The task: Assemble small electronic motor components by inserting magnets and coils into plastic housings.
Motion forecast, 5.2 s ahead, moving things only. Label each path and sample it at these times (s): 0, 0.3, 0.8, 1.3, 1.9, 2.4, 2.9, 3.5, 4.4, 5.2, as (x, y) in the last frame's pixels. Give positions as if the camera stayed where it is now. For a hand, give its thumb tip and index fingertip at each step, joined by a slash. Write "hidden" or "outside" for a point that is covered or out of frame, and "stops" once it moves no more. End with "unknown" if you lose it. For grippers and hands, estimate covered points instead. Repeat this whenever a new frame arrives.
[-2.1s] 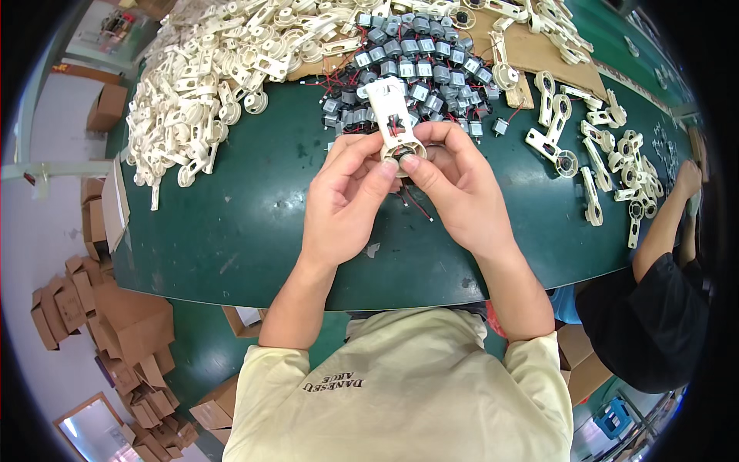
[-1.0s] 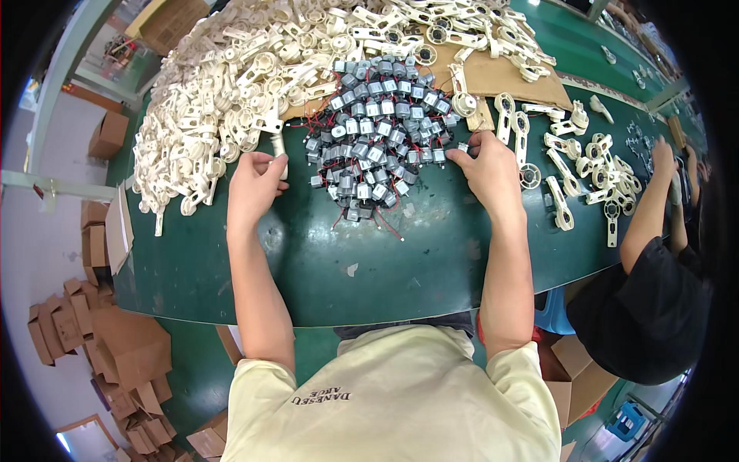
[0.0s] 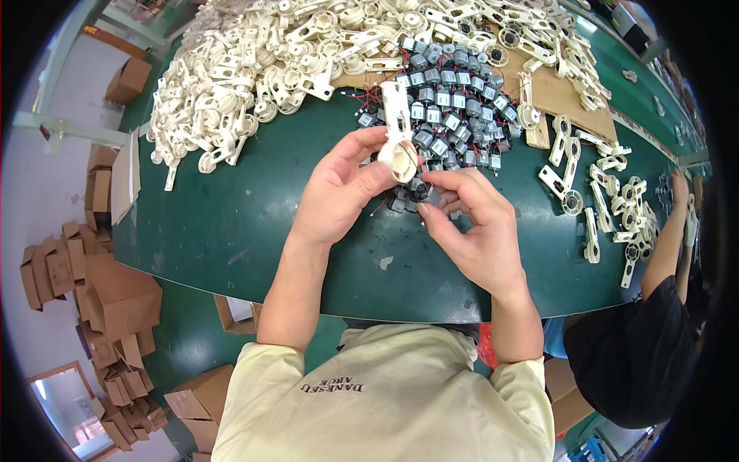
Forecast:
cream plastic housing: (398, 131) (416, 144) (422, 144) (427, 151) (438, 146) (407, 153) (421, 152) (416, 153) (420, 162) (593, 158)
small gray wired motor: (423, 192) (433, 196) (452, 182) (445, 182) (438, 176) (414, 186) (431, 182) (434, 180) (432, 190) hidden
left hand: (379, 162)/(388, 126) (408, 189)/(393, 124) (414, 190)/(413, 134) (421, 198)/(424, 158) (422, 197)/(429, 158) (410, 180)/(418, 162) (423, 190)/(428, 160) (432, 198)/(422, 173) (427, 200)/(417, 173) (322, 120)/(315, 115)
right hand: (427, 209)/(430, 179) (428, 207)/(430, 175) (447, 190)/(454, 167) (442, 192)/(446, 173) (437, 189)/(449, 173) (437, 185)/(437, 169) (440, 178)/(443, 165) (436, 179)/(437, 166) (428, 188)/(431, 167) (503, 154)/(508, 157)

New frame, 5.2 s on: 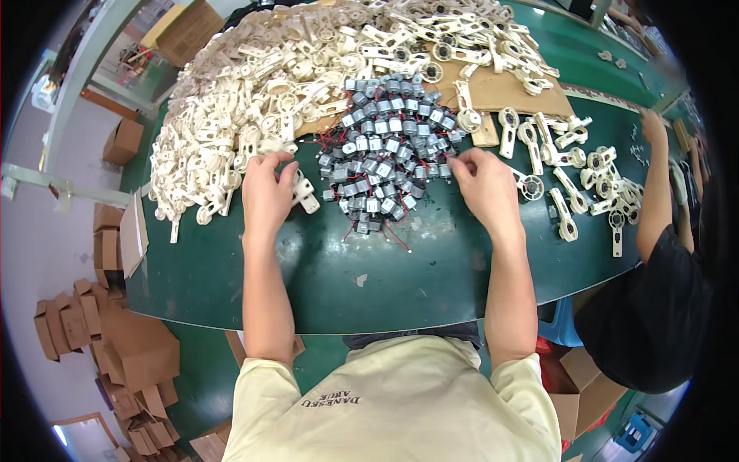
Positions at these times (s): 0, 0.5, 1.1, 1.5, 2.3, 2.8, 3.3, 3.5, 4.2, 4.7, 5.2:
cream plastic housing: hidden (288, 214) (300, 192) (319, 185) (357, 172) (356, 174) (349, 173) (347, 171) (367, 173) (376, 172) (377, 173)
small gray wired motor: hidden (474, 157) (417, 180) (397, 198) (375, 237) (377, 232) (384, 218) (386, 215) (387, 200) stops
left hand: (293, 166)/(288, 162) (303, 239)/(282, 223) (278, 170)/(313, 177) (307, 178)/(330, 169) (338, 194)/(355, 170) (345, 200)/(356, 170) (343, 199)/(344, 177) (341, 193)/(340, 173) (364, 202)/(360, 164) (368, 204)/(367, 166) (377, 214)/(376, 187)
right hand: (456, 162)/(463, 163) (471, 158)/(474, 150) (426, 176)/(411, 166) (395, 205)/(389, 187) (373, 246)/(366, 232) (374, 237)/(370, 226) (382, 226)/(376, 212) (388, 219)/(381, 194) (381, 215)/(379, 185) (385, 214)/(383, 190) (388, 213)/(391, 191)

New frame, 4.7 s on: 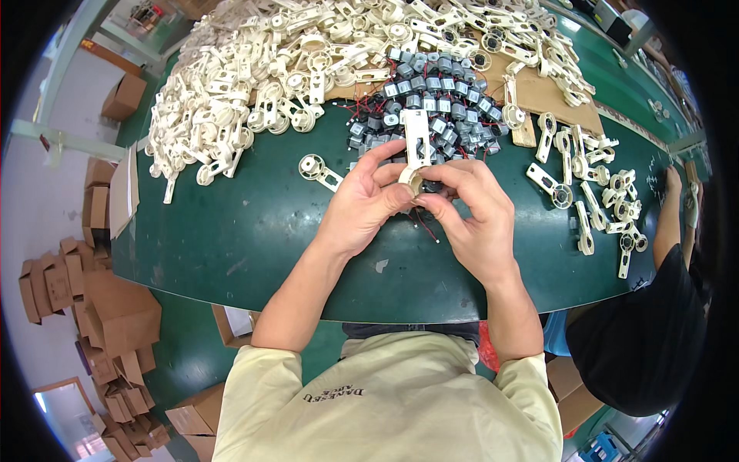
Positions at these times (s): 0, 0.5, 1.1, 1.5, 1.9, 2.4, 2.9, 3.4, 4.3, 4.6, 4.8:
cream plastic housing: (416, 151) (417, 152) (391, 155) (408, 154) (427, 162) (440, 162) (422, 151) (435, 161) (410, 145) stops
small gray wired motor: (431, 186) (430, 182) (403, 182) (414, 182) (430, 187) (429, 184) (427, 181) (425, 180) (421, 179) stops
left hand: (407, 185)/(403, 143) (414, 197)/(412, 167) (401, 179)/(403, 154) (410, 191)/(416, 159) (423, 199)/(428, 167) (423, 200)/(422, 170) (412, 190)/(414, 165) (421, 200)/(421, 177) (413, 193)/(405, 171) stops
right hand: (424, 198)/(429, 172) (427, 198)/(437, 175) (428, 194)/(431, 166) (431, 184)/(431, 169) (428, 182)/(432, 172) (435, 179)/(428, 168) (429, 180)/(426, 164) (434, 179)/(429, 164) (421, 187)/(429, 171) stops

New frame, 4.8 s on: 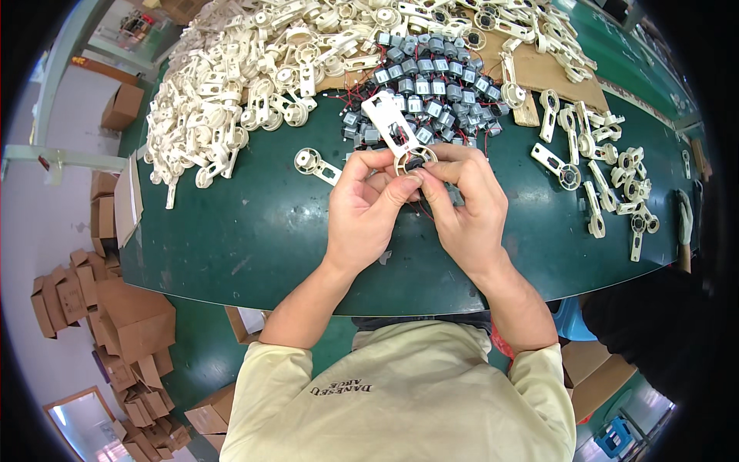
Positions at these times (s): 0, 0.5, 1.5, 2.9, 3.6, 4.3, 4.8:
cream plastic housing: (397, 134) (561, 100) (566, 104) stops
small gray wired motor: (415, 164) (550, 104) (566, 117) stops
cream plastic housing: (316, 166) (316, 166) (373, 136) (400, 136) (394, 144) (416, 147) (555, 109)
small gray wired motor: hidden hidden (423, 183) (418, 167) (403, 175) (422, 177) hidden
left hand: (410, 181)/(399, 157) (312, 183)/(309, 150) (377, 156)/(391, 129) (403, 171)/(408, 148) (401, 172)/(407, 150) (419, 190)/(422, 150) (321, 123)/(315, 105)
right hand: (423, 174)/(432, 164) (546, 115)/(553, 111) (411, 203)/(438, 177) (424, 184)/(430, 155) (422, 182)/(423, 157) (426, 173)/(430, 161) (552, 125)/(554, 124)

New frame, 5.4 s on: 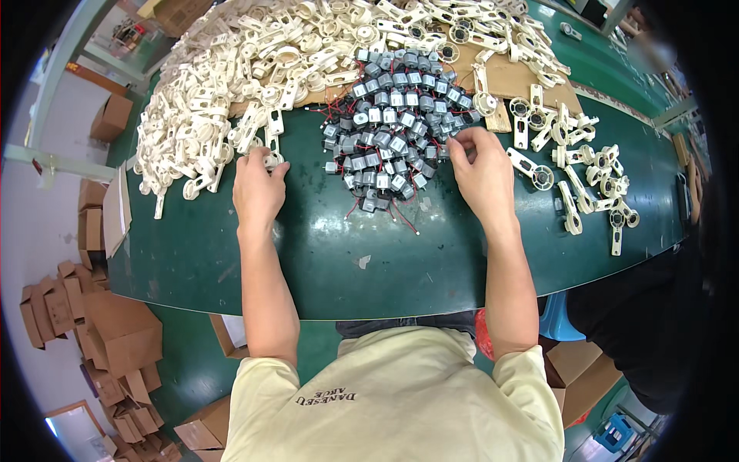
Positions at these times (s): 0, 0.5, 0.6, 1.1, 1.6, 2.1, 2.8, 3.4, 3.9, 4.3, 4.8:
cream plastic housing: (274, 141) (343, 134) (341, 132) (347, 141) (359, 150) (357, 150) (353, 147) (350, 142) (377, 163) (381, 153) (390, 154)
small gray wired motor: hidden (471, 125) (470, 121) (418, 168) (411, 176) (406, 184) (408, 193) (411, 176) (417, 169) (402, 180) (401, 187)
left hand: (284, 165)/(264, 151) (331, 161)/(335, 133) (333, 162)/(338, 131) (335, 156)/(354, 136) (336, 163)/(361, 145) (333, 159)/(360, 143) (352, 165)/(352, 149) (362, 169)/(351, 151) (376, 182)/(376, 165) (369, 174)/(373, 151) (375, 185)/(390, 166)
right hand: (456, 148)/(461, 147) (465, 131)/(476, 117) (465, 128)/(475, 116) (417, 187)/(425, 153) (411, 191)/(409, 156) (409, 199)/(404, 169) (407, 208)/(399, 179) (413, 189)/(412, 167) (416, 179)/(422, 150) (400, 191)/(405, 165) (400, 200)/(405, 175)

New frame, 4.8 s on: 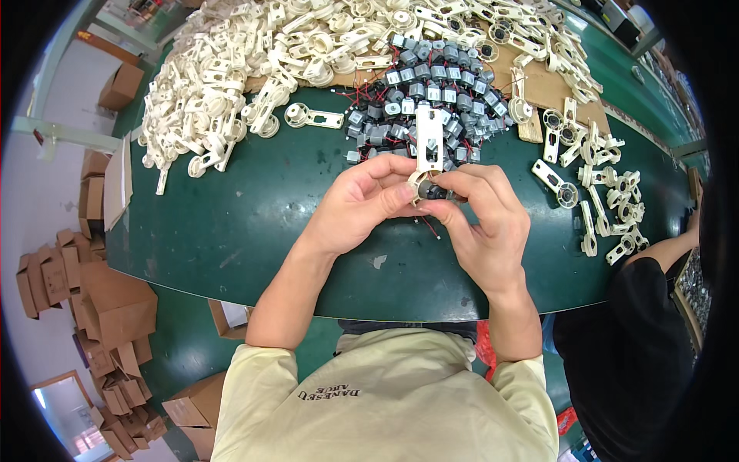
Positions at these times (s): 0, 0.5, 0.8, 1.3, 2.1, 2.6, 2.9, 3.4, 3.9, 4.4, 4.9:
cream plastic housing: (427, 154) (426, 149) (424, 151) (405, 154) (515, 116) (546, 141) stops
small gray wired motor: (434, 191) (426, 184) (421, 188) (404, 186) (509, 138) hidden hidden hidden hidden hidden hidden
cream plastic housing: (313, 117) (313, 117) (313, 117) (313, 117) (313, 117) (316, 123) (317, 129) (340, 113) (396, 144) (397, 145) (403, 146)
small gray wired motor: hidden hidden hidden hidden hidden hidden (476, 156) (498, 169) (475, 174) (477, 164) (483, 203)
left hand: (406, 184)/(422, 165) (399, 177)/(417, 156) (409, 186)/(416, 158) (406, 181)/(412, 161) (319, 134)/(322, 110) (312, 144)/(298, 134) (316, 146)/(292, 132) (337, 136)/(343, 119) (383, 166)/(417, 153) (380, 165)/(419, 153) (381, 158)/(424, 159)
right hand: (430, 203)/(441, 178) (429, 199)/(438, 172) (427, 202)/(434, 173) (425, 195)/(428, 167) (523, 140)/(524, 131) (496, 152)/(497, 144) (474, 168)/(475, 143) (501, 175)/(491, 144) (477, 182)/(463, 158) (473, 177)/(466, 150) (467, 209)/(478, 182)

